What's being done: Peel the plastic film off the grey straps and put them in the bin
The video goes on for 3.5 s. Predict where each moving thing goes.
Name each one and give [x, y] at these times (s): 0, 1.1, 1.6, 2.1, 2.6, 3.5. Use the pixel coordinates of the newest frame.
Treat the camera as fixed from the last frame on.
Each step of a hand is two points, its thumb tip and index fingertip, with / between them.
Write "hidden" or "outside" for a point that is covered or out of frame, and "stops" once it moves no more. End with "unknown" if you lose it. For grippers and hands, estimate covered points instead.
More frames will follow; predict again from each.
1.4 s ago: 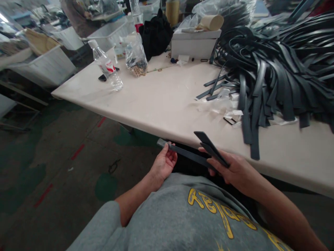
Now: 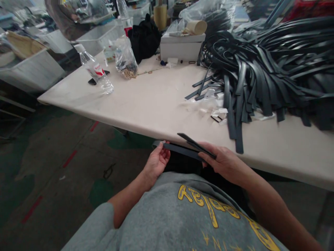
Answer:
dark grey strap: [182, 150] [183, 157] [176, 157] [168, 152] [155, 172] [210, 159]
dark grey strap: [194, 146] [211, 163] [178, 180] hidden hidden [260, 125]
dark grey strap: [196, 145] [214, 161] [180, 189] [158, 165] [193, 178] [270, 122]
clear plastic sleeve: [158, 144] [162, 146] [165, 150] [167, 149] [147, 167] [200, 168]
right hand: [198, 153]/[189, 145] [199, 166]/[192, 154] [189, 169]/[181, 166] [174, 157]/[167, 157] [186, 180]/[184, 186] [248, 140]/[230, 136]

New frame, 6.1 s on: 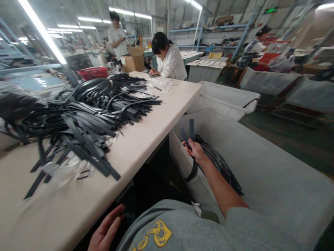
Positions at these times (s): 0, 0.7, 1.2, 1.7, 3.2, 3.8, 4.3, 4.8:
dark grey strap: [185, 137] [126, 195] [126, 192] [77, 210] [127, 198] [127, 197] [119, 201] [126, 203]
dark grey strap: [192, 132] [129, 178] [130, 176] [89, 184] [138, 183] [134, 180] [140, 189] [151, 200]
clear plastic sleeve: hidden hidden [54, 176] [68, 207] [93, 192] [95, 192] [91, 198] [94, 203]
left hand: [117, 217]/[121, 208] [32, 224]/[34, 213] [58, 185]/[63, 186] [77, 242]/[83, 239] [106, 194]/[112, 194] [116, 195]/[120, 192] [123, 201]/[130, 196] [119, 203]/[128, 194]
right hand: [188, 137]/[183, 143] [127, 196]/[136, 201] [127, 191]/[135, 201] [81, 211]/[90, 215] [135, 193]/[140, 198] [135, 191]/[138, 197] [138, 205]/[148, 214] [144, 207]/[155, 215]

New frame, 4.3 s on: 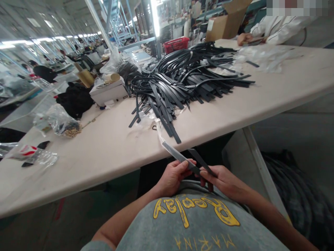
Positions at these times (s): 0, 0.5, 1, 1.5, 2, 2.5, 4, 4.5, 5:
dark grey strap: [183, 160] [187, 165] [149, 169] [131, 188] [124, 186] [127, 181] [132, 179] [139, 185] [113, 229]
dark grey strap: [202, 162] [210, 177] [170, 169] [144, 182] [139, 175] [139, 175] hidden hidden [146, 172]
clear plastic sleeve: [166, 145] [167, 149] [132, 162] [113, 196] [113, 192] [120, 186] [128, 182] [137, 185] [98, 229]
left hand: [187, 161]/[191, 162] [185, 161]/[190, 159] [150, 169]/[152, 164] [124, 190]/[124, 188] [127, 182]/[128, 180] [131, 179]/[132, 177] [137, 178]/[141, 175] [124, 184]/[131, 178] [71, 209]/[73, 204]
right hand: [199, 172]/[202, 184] [203, 178]/[208, 191] [167, 173]/[170, 183] [144, 183]/[153, 186] [139, 178]/[148, 181] [141, 176]/[149, 180] unknown

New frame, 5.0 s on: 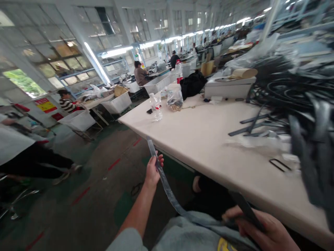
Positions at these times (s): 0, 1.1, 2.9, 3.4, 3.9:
dark grey strap: [175, 204] [316, 250] hidden hidden hidden
dark grey strap: [248, 211] outside hidden hidden hidden
clear plastic sleeve: [167, 190] [284, 250] hidden hidden hidden
left hand: [157, 157]/[157, 154] outside unknown
right hand: [237, 213]/[228, 214] outside unknown

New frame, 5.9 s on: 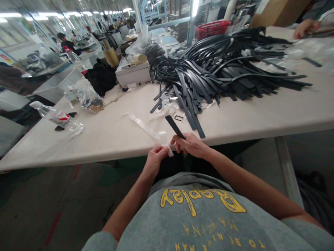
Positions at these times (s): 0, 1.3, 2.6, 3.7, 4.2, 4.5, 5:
dark grey strap: [176, 128] [165, 144] [157, 154] [156, 158] [154, 149] [153, 142] [162, 163]
clear plastic sleeve: [150, 130] [152, 132] [146, 146] [140, 149] [143, 138] [142, 133] [151, 155]
left hand: [169, 147]/[169, 151] [166, 148]/[166, 150] [167, 160]/[169, 158] [162, 160]/[164, 160] [160, 153]/[161, 154] unknown
right hand: [171, 139]/[172, 148] [178, 155]/[182, 164] [173, 161]/[180, 169] [176, 163]/[182, 170] unknown

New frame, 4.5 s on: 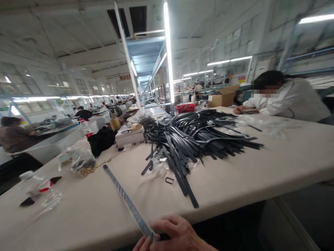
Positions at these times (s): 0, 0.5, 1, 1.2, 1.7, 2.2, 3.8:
dark grey strap: [138, 219] outside outside outside outside [250, 241] hidden
clear plastic sleeve: [129, 203] [137, 244] outside outside outside outside hidden
right hand: outside/[152, 247] outside [199, 212]/[193, 216] [191, 210]/[183, 212] [208, 198]/[201, 197] [275, 214]/[258, 213] unknown

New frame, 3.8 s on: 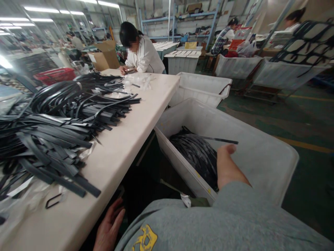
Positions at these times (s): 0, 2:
left hand: [124, 208]/[123, 199] [100, 211]/[112, 205]

